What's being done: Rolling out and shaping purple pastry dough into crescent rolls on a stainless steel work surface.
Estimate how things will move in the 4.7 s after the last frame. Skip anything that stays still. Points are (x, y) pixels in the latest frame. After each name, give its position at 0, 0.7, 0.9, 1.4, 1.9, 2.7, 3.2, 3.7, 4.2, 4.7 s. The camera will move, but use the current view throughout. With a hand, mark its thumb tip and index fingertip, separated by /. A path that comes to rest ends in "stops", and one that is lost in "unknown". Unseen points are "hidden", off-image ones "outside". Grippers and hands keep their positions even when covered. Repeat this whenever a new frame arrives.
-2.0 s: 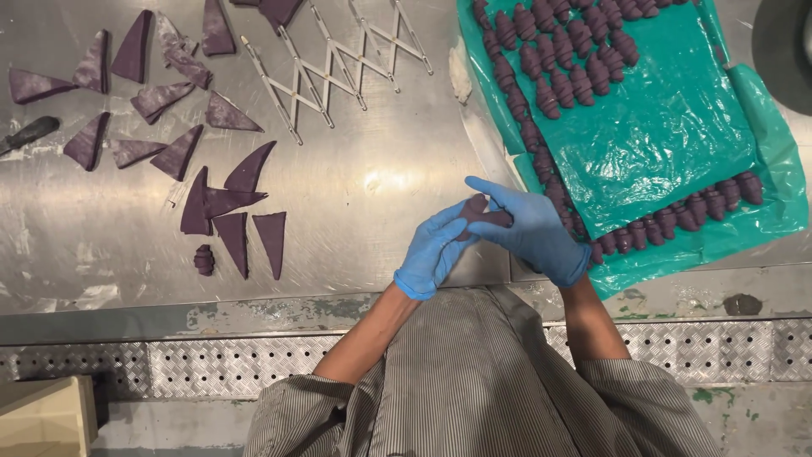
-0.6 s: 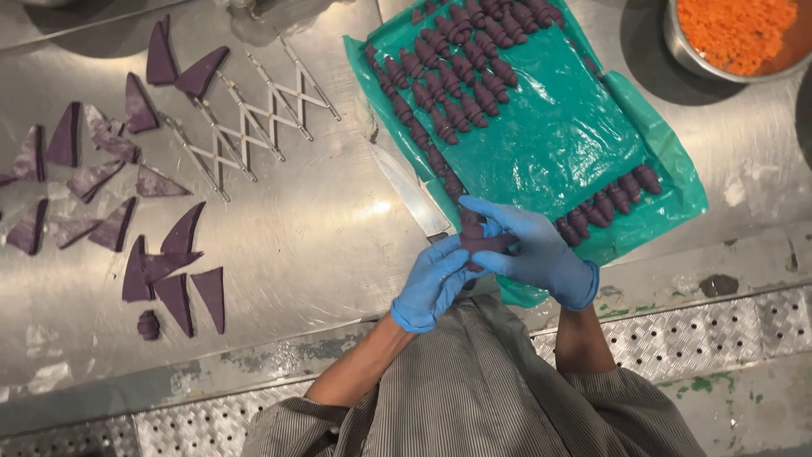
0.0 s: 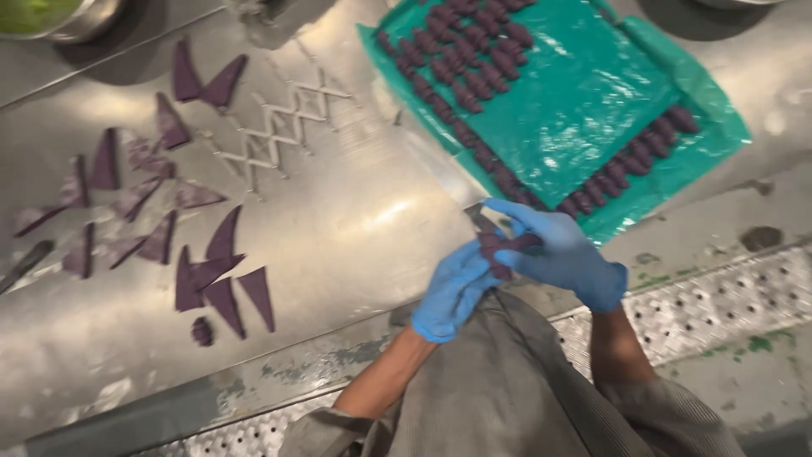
purple dough crescent roll: (499, 251) (497, 255) (512, 254) (614, 212) (669, 184) (675, 152) (662, 129) (535, 17) (601, 31) (601, 31)
purple dough piece: (258, 293) (258, 293) (258, 293) (258, 293) (258, 293) (258, 293) (258, 293) (258, 293) (258, 293) (293, 306)
left hand: (484, 259)/(496, 236) (488, 278)/(499, 247) (501, 273)/(509, 238) (583, 224)/(589, 203) (649, 210)/(638, 178) (657, 177)/(644, 152) (644, 139)/(610, 120) (505, 223)/(506, 231) (427, 281)/(410, 277) (334, 294)/(328, 290)
right hand: (500, 263)/(491, 205) (502, 273)/(494, 210) (525, 268)/(512, 214) (635, 232)/(614, 176) (681, 195)/(655, 153) (688, 163)/(664, 124) (660, 147)/(635, 142) (528, 28)/(547, 20) (550, 44)/(569, 52) (593, 165)/(600, 147)

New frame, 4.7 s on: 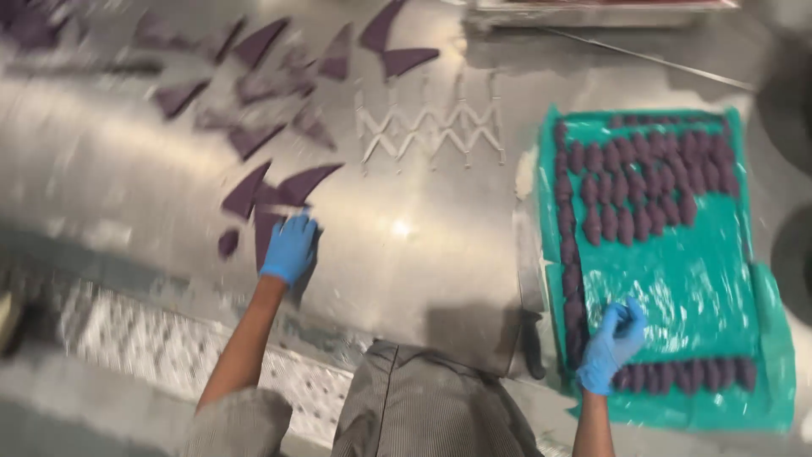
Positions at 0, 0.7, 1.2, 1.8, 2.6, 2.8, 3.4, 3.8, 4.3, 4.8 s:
purple dough piece: (294, 220) (308, 259) (297, 268) (422, 328) (391, 276) (384, 284) (378, 272) (377, 255) (378, 265) (386, 272)
left hand: (317, 233)/(314, 225) (317, 235)/(323, 219) (294, 254)/(298, 235) (402, 306)/(402, 295) (399, 314)/(384, 299) (392, 328)/(376, 311) (409, 347)/(401, 304) (417, 344)/(407, 306) (388, 327)/(393, 304) (377, 311)/(383, 298)
right hand: (611, 309)/(626, 300) (522, 302)/(533, 289) (513, 312)/(518, 297) (430, 329)/(402, 337) (404, 261)/(399, 255) (395, 269)/(389, 264) (391, 254)/(387, 254) (398, 200)/(392, 205) (409, 223)/(413, 208) (410, 315)/(413, 303)

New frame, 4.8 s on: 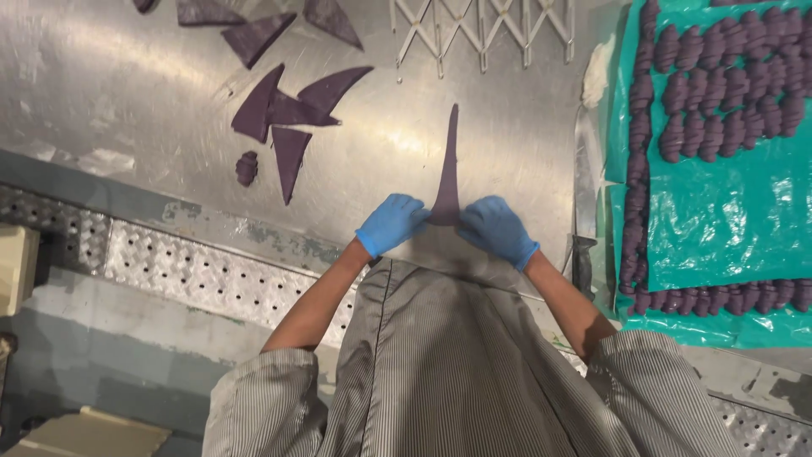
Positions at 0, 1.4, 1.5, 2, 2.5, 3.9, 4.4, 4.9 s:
purple dough piece: (448, 188) (448, 191) (447, 188) (442, 192) (443, 190) (446, 187) (445, 180) (489, 190)
left hand: (421, 224)/(428, 211) (437, 231)/(430, 221) (438, 228)/(430, 220) (432, 224)/(433, 210) (433, 221)/(428, 207) (441, 220)/(445, 197) (444, 206)/(455, 196) (474, 188)/(487, 171)
right hand: (459, 229)/(463, 215) (446, 232)/(455, 217) (446, 229)/(455, 214) (447, 237)/(448, 224) (449, 232)/(448, 218) (443, 222)/(448, 200) (450, 210)/(455, 191) (482, 213)/(522, 177)

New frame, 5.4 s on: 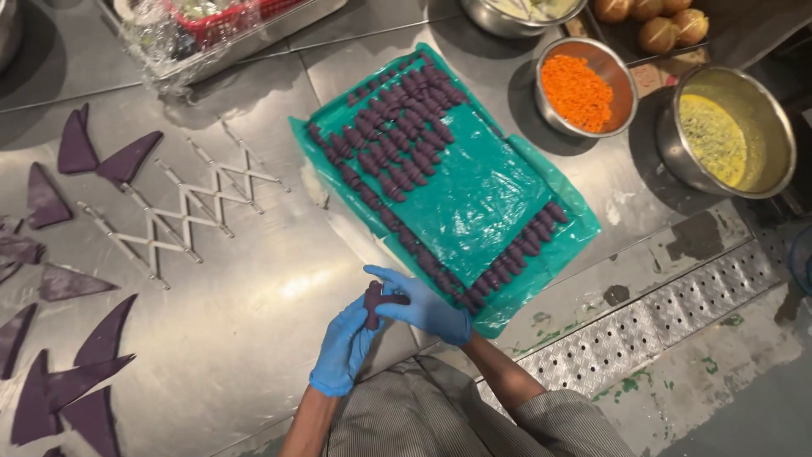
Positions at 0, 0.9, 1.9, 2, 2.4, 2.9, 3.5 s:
purple dough piece: (376, 302) (420, 294) (424, 298) (423, 301) (425, 296) (428, 293) (458, 262)
left hand: (359, 311)/(372, 293) (407, 307)/(419, 286) (418, 316)/(428, 289) (416, 314)/(426, 290) (416, 309)/(426, 287) (424, 306)/(430, 277) (450, 271)/(455, 248)
right hand: (380, 314)/(367, 271) (430, 306)/(415, 254) (435, 310)/(425, 264) (432, 313)/(423, 268) (437, 308)/(427, 262) (443, 299)/(438, 255) (471, 267)/(468, 228)

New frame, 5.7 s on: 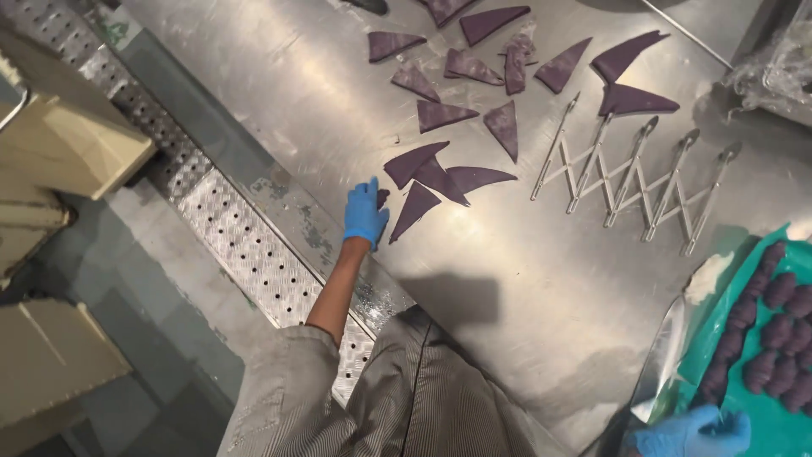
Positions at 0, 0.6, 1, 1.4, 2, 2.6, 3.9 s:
small purple dough crescent roll: (381, 198) (582, 281) outside outside hidden hidden outside
purple dough triangle: (414, 208) (414, 208) (414, 208) (414, 208) (414, 208) (396, 215) (509, 383)
left hand: (383, 208)/(373, 180) (485, 251)/(493, 234) (671, 424)/(691, 398) (592, 347)/(595, 323) (442, 259)/(442, 258) (405, 216)/(391, 206) (475, 328)/(488, 319)
right hand: (741, 436)/(744, 438) (561, 358)/(583, 345) (673, 427)/(693, 427) outside outside (607, 370)/(626, 372) (492, 353)/(491, 333)

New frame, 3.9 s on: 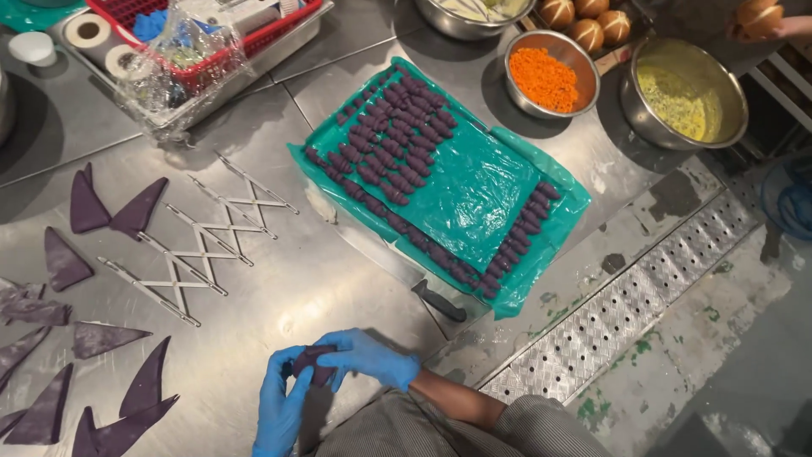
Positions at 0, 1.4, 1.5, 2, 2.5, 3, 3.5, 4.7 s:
purple dough triangle: (312, 364) (313, 373) (313, 385) (228, 453) (246, 421) (333, 367) (306, 371) (324, 369)
purple dough triangle: (322, 367) (332, 353) (342, 364) (386, 251) (333, 271) stops
left hand: (310, 372)/(305, 357) (308, 371)/(312, 356) (295, 378)/(302, 362) (219, 446)/(223, 442) (258, 411)/(253, 400) (348, 383)/(303, 366) (321, 372)/(318, 355) (348, 392)/(352, 391)
right hand: (320, 363)/(311, 359) (340, 341)/(334, 342) (348, 341)/(342, 339) (399, 237)/(397, 236) (336, 345)/(338, 329) (340, 344)/(329, 353) (319, 352)/(306, 346) (322, 345)/(318, 349)

